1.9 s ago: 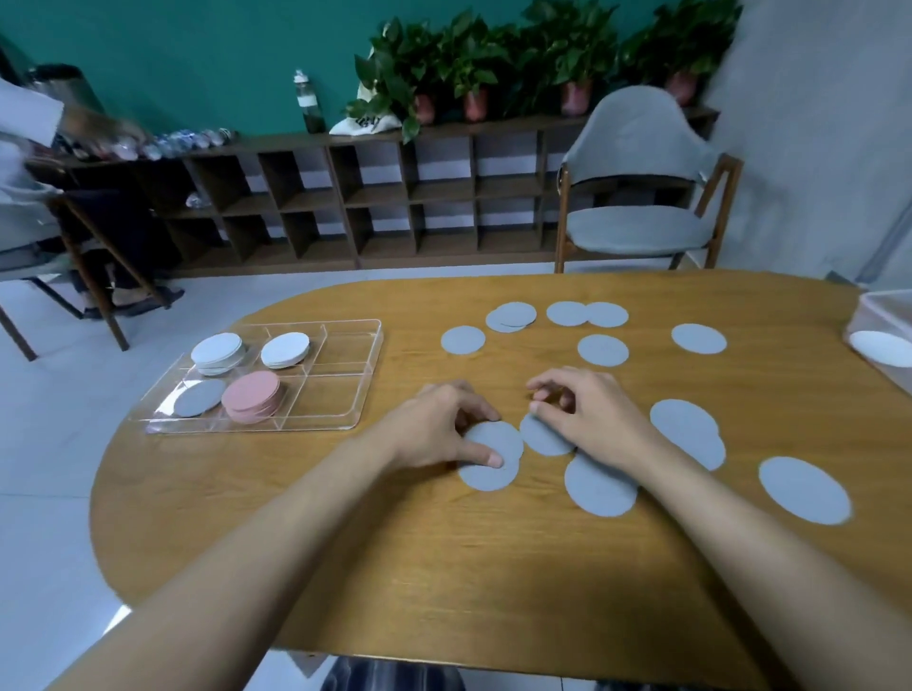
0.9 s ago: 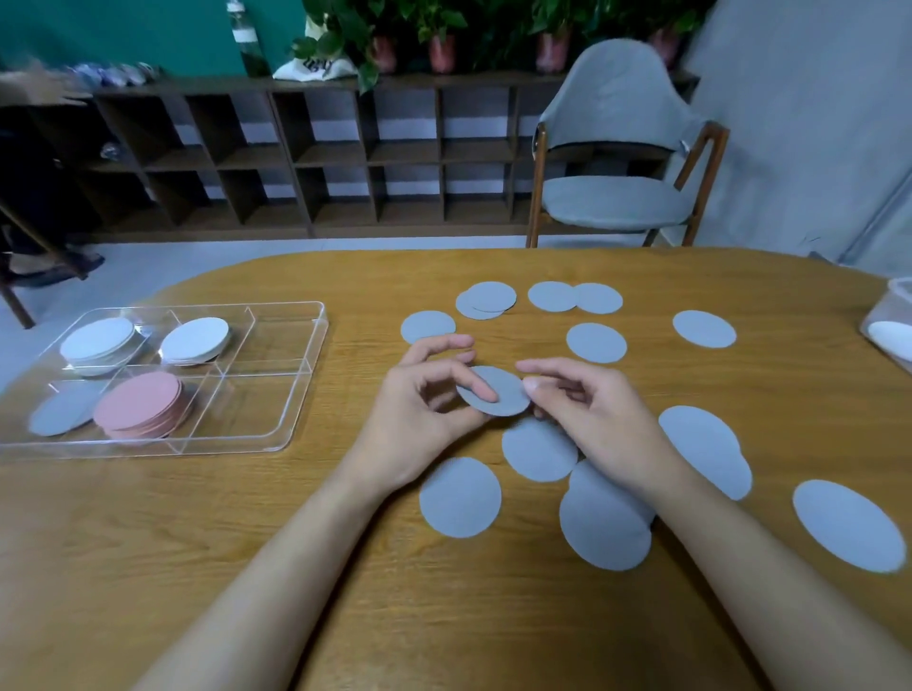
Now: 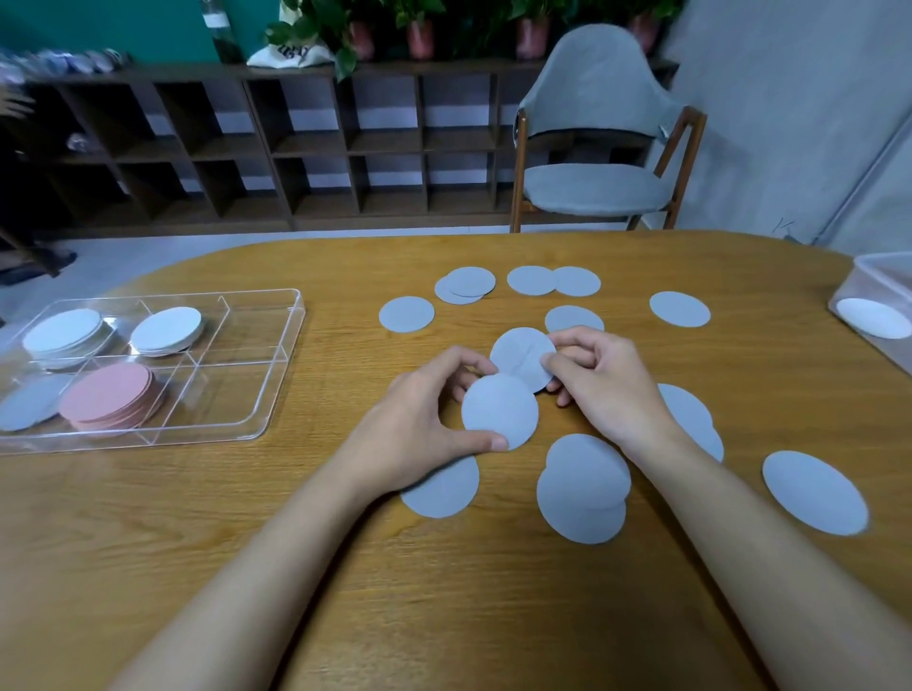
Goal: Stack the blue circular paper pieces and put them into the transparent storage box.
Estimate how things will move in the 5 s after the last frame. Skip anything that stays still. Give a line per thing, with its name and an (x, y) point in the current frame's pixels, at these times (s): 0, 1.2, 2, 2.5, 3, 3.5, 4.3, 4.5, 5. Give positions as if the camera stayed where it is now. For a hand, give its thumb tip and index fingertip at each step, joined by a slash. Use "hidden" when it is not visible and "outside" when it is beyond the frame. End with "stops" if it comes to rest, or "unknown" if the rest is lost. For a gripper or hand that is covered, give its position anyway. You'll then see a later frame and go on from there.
blue paper circle: (523, 359) (507, 375) (504, 378) (498, 383) (483, 372) (517, 359) (518, 361) (519, 360) (500, 367)
blue paper circle: (440, 483) (440, 483) (450, 425) (483, 390) hidden hidden hidden hidden hidden
blue paper circle: (406, 315) (406, 315) (406, 315) (406, 315) (406, 315) (413, 313) (436, 333) (444, 343) (494, 365)
left hand: (505, 441)/(495, 380) (479, 430)/(478, 399) (454, 413)/(445, 391) (469, 376)/(464, 369) (469, 366)/(465, 366) (431, 335)/(413, 305) (428, 336)/(425, 326) (432, 347)/(434, 323) (490, 363)/(486, 336)
right hand: (549, 354)/(539, 343) (525, 362)/(511, 360) (525, 362)/(509, 358) (517, 363)/(489, 349) (508, 370)/(496, 334) (541, 353)/(525, 331) (539, 356)/(521, 337) (542, 354)/(525, 335) (537, 354)/(507, 339)

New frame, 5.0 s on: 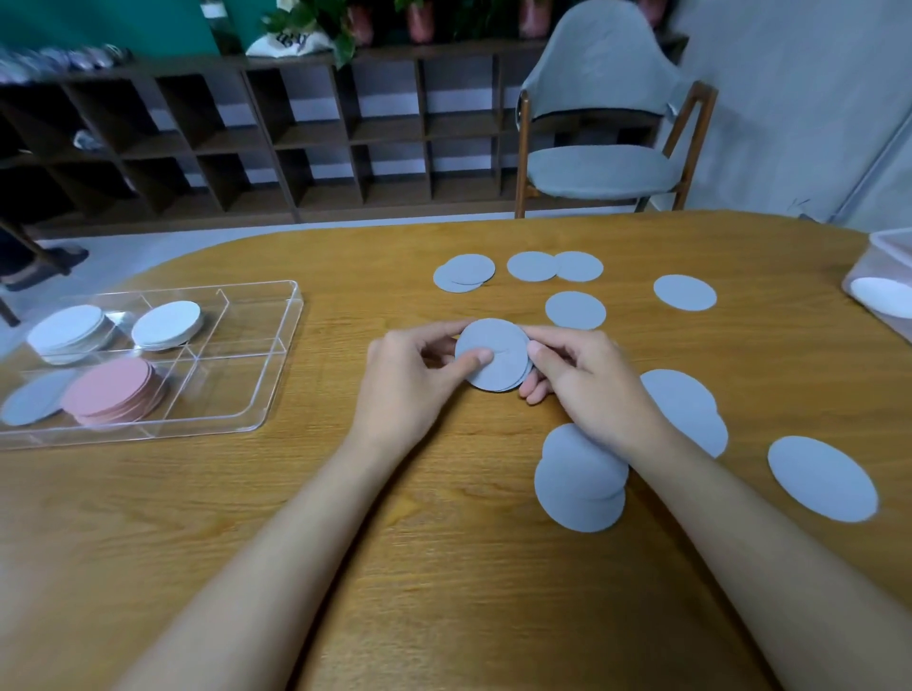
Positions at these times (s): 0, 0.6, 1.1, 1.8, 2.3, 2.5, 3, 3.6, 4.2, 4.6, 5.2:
blue paper circle: (497, 355) (543, 332) (540, 336) (538, 336) (514, 352) (505, 354) (538, 331) (527, 340) (509, 352) (510, 357) (661, 340)
blue paper circle: (584, 462) (584, 462) (567, 455) (529, 369) (506, 356) hidden hidden hidden hidden hidden hidden
blue paper circle: (579, 494) (579, 494) (579, 494) (579, 494) (579, 494) (579, 494) (547, 421) (513, 367) hidden hidden hidden
left hand: (487, 351)/(482, 324) (578, 445)/(568, 400) (576, 505)/(588, 425) (514, 364)/(507, 385) (493, 355)/(485, 335) (493, 349)/(483, 343) (566, 469)/(557, 406) (487, 353)/(491, 360) (496, 353)/(487, 345) (498, 357)/(486, 348) (590, 373)/(593, 358)
right hand: (535, 341)/(504, 326) (569, 323)/(554, 318) (566, 326)/(553, 324) (564, 328)/(553, 320) (549, 336)/(519, 317) (541, 338)/(515, 325) (565, 328)/(549, 325) (556, 330)/(531, 317) (554, 332)/(519, 323) (533, 351)/(520, 334) (691, 336)/(674, 329)

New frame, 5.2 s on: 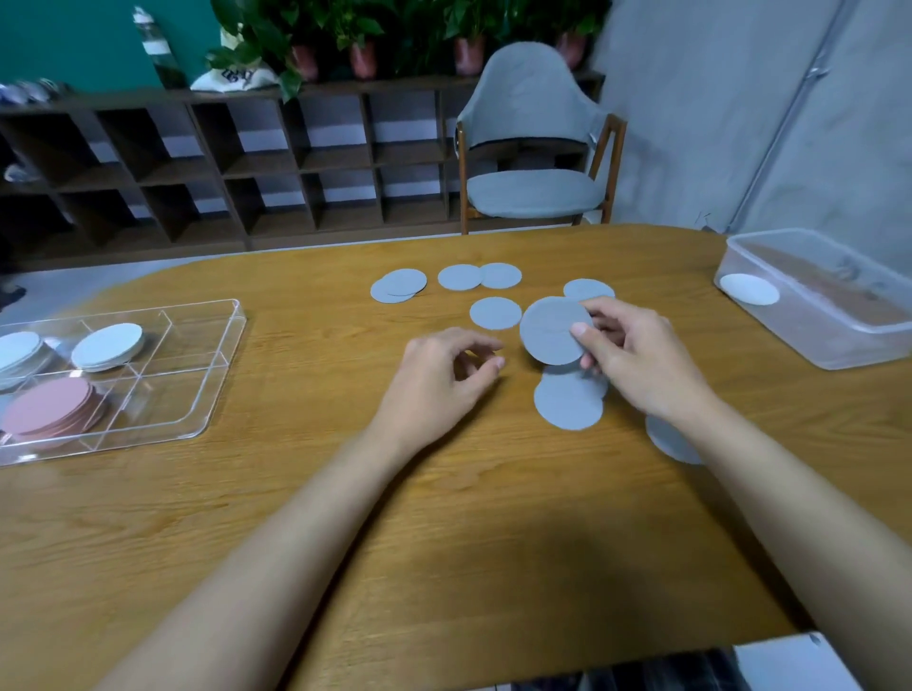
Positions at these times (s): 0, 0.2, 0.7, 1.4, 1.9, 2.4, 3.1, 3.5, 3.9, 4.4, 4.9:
blue paper circle: (556, 331) (607, 324) (603, 334) (578, 347) (564, 350) (607, 323) (588, 340) (570, 350) (573, 350) (630, 320) (624, 320)
blue paper circle: (569, 403) (580, 401) (581, 361) (577, 349) hidden hidden hidden hidden hidden hidden hidden
blue paper circle: (576, 379) (576, 379) (576, 379) (576, 379) (576, 379) (586, 379) (562, 358) hidden hidden hidden hidden
blue paper circle: (675, 437) (675, 437) (675, 437) (675, 437) (675, 437) (675, 437) (675, 437) (675, 437) (675, 437) (675, 437) (659, 398)
left hand: (498, 362)/(501, 349) (588, 415)/(568, 372) (570, 369)/(556, 382) (549, 350)/(535, 343) (556, 338)/(542, 351) (600, 409)/(585, 360) (549, 363)/(548, 346) (553, 353)/(545, 329) (562, 354)/(550, 331) (675, 450)/(666, 394) (656, 405)/(639, 398)
right hand: (577, 325)/(565, 321) (629, 321)/(615, 317) (625, 331)/(611, 324) (605, 341)/(582, 335) (582, 348)/(568, 317) (624, 322)/(614, 311) (610, 335)/(590, 321) (608, 335)/(572, 320) (592, 348)/(574, 332) (648, 321)/(637, 310) (642, 319)/(633, 306)

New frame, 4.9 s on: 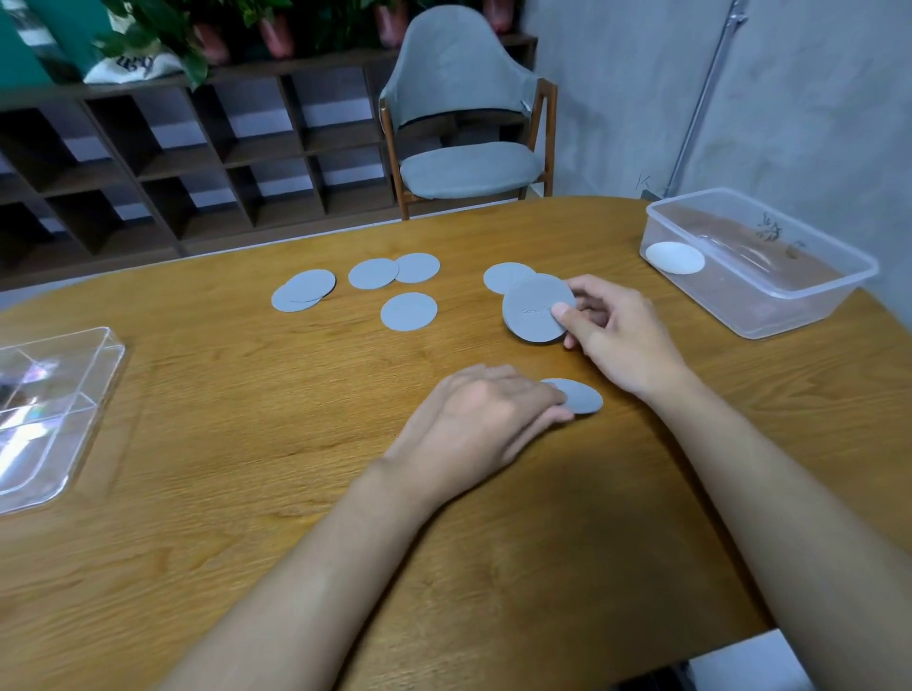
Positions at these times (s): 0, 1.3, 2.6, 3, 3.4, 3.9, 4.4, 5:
blue paper circle: (539, 308) (486, 334) (521, 317) (496, 332) (487, 333) (506, 326) (572, 292) (565, 293)
blue paper circle: (409, 311) (409, 311) (461, 335) (478, 332) hidden hidden hidden hidden
left hand: (564, 405)/(554, 396) (471, 336)/(457, 308) (424, 312)/(437, 323) (470, 339)/(464, 311) (481, 338)/(459, 299) (487, 325)/(474, 303) (513, 292)/(499, 256) (498, 290)/(488, 304)
right hand: (556, 306)/(547, 291) (505, 336)/(500, 287) (535, 320)/(534, 287) (528, 326)/(503, 293) (510, 327)/(501, 289) (525, 324)/(513, 303) (591, 287)/(595, 266) (588, 289)/(589, 269)

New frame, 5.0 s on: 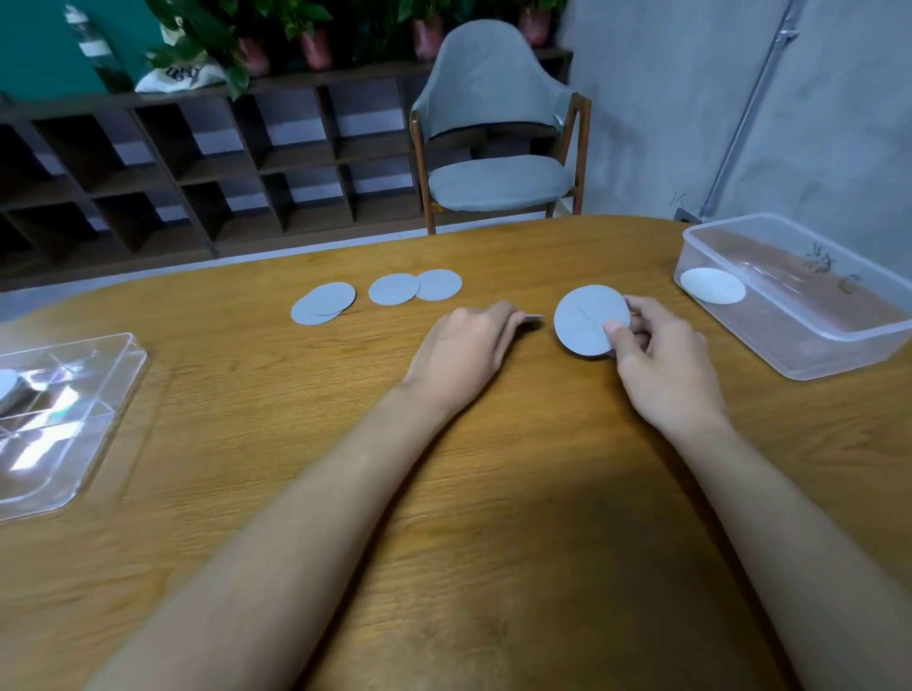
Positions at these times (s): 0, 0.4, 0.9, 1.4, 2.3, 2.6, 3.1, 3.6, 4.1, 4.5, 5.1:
blue paper circle: (591, 321) (554, 336) (521, 354) (524, 360) (502, 315) (498, 317) (499, 318) (469, 330) (474, 331) (500, 309) (502, 309)
blue paper circle: (527, 318) (503, 354) (517, 352) hidden hidden hidden hidden hidden hidden hidden hidden
blue paper circle: (393, 289) (393, 289) (393, 289) (393, 289) (394, 286) (404, 295) (426, 324) (465, 337) hidden hidden hidden
left hand: (521, 315)/(509, 328) (483, 360)/(490, 350) (500, 355)/(495, 323) (504, 358)/(494, 323) (415, 316)/(397, 283) (418, 299)/(396, 287) (406, 324)/(407, 316) (453, 340)/(444, 307) (465, 337)/(456, 310) (432, 307)/(423, 277) (431, 304)/(424, 309)
right hand: (617, 318)/(619, 296) (572, 336)/(566, 310) (557, 346)/(540, 308) (537, 373)/(543, 320) (514, 312)/(512, 293) (512, 315)/(511, 298) (511, 314)/(512, 291) (499, 319)/(480, 281) (490, 332)/(486, 293) (515, 311)/(516, 283) (515, 311)/(515, 284)

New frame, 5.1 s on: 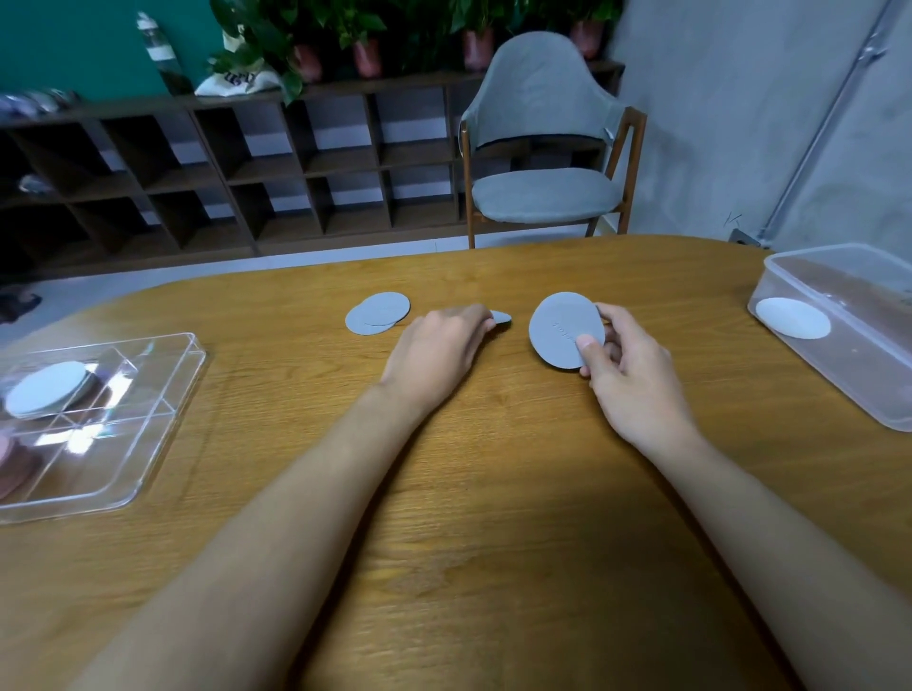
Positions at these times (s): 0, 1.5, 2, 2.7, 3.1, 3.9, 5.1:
blue paper circle: (567, 331) (520, 362) (519, 361) (519, 360) (521, 361) (495, 373) (506, 372)
blue paper circle: (385, 308) (385, 308) (385, 308) (412, 328) (444, 391) (479, 390) hidden
blue paper circle: (368, 321) (368, 321) (366, 321) (395, 339) (412, 376) (430, 378) (414, 374)
left hand: (492, 321)/(483, 325) (497, 367)/(483, 324) (396, 340)/(387, 322) (420, 341)/(409, 327) (444, 401)/(438, 343) (480, 389)/(464, 343) (427, 385)/(408, 350)
right hand: (583, 334)/(582, 305) (533, 370)/(530, 349) (535, 368)/(530, 355) (535, 366)/(530, 352) (536, 368)/(532, 355) (520, 382)/(502, 347) (525, 375)/(515, 350)

